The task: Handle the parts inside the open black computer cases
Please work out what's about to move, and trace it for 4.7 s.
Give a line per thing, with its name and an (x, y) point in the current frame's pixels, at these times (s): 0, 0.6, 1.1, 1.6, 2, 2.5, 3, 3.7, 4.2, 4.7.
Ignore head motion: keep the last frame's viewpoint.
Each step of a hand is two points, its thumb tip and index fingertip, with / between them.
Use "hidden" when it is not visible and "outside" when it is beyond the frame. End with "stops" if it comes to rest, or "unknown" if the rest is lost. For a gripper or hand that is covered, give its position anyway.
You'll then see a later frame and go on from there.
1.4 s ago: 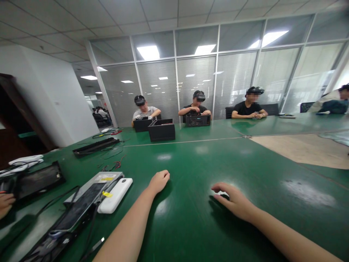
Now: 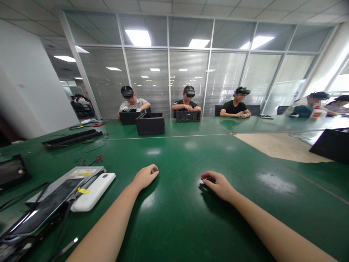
right hand: (205, 181)/(202, 178) (205, 181)/(202, 174) (205, 181)/(202, 174) (205, 181)/(202, 175) (205, 181)/(202, 175) (205, 181)/(202, 176) (205, 181)/(202, 176) (205, 181)/(202, 178) (204, 183)/(200, 178) (194, 181)/(193, 165)

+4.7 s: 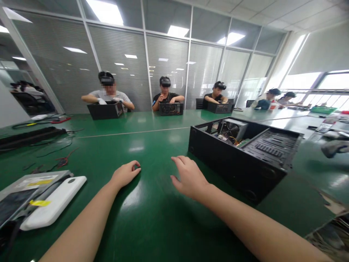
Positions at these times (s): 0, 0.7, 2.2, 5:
open black computer case with red graphics card: (244, 154) (235, 149) (192, 198) (199, 167)
left hand: (140, 169)/(139, 168) (141, 166)/(139, 167) (153, 169)/(155, 171) (138, 160)/(139, 163)
right hand: (174, 174)/(172, 157) (194, 146)/(203, 142) (239, 154)/(223, 142) (262, 145)/(251, 132)

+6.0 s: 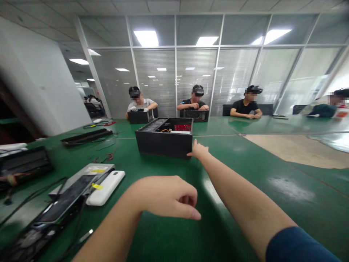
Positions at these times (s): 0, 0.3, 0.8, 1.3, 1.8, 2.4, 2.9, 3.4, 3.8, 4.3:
open black computer case with red graphics card: (165, 137) (154, 130) stops
open black computer case with teal fan: outside outside outside outside outside outside outside outside outside (304, 171)
left hand: (202, 228)/(195, 221) (176, 189)/(171, 194) (169, 181)/(168, 183) (170, 181)/(170, 180) (170, 180)/(171, 179) (170, 179)/(171, 178) (171, 180)/(171, 178) (171, 179)/(171, 178) (171, 178)/(171, 177) (172, 174)/(170, 175)
right hand: (188, 156)/(193, 144) (183, 158)/(183, 157) (197, 168)/(196, 167) (205, 190)/(202, 185) (212, 184)/(209, 180) (212, 185)/(209, 180) (212, 185)/(209, 181) (211, 187)/(207, 182) (210, 172)/(212, 158) (243, 146)/(259, 148)

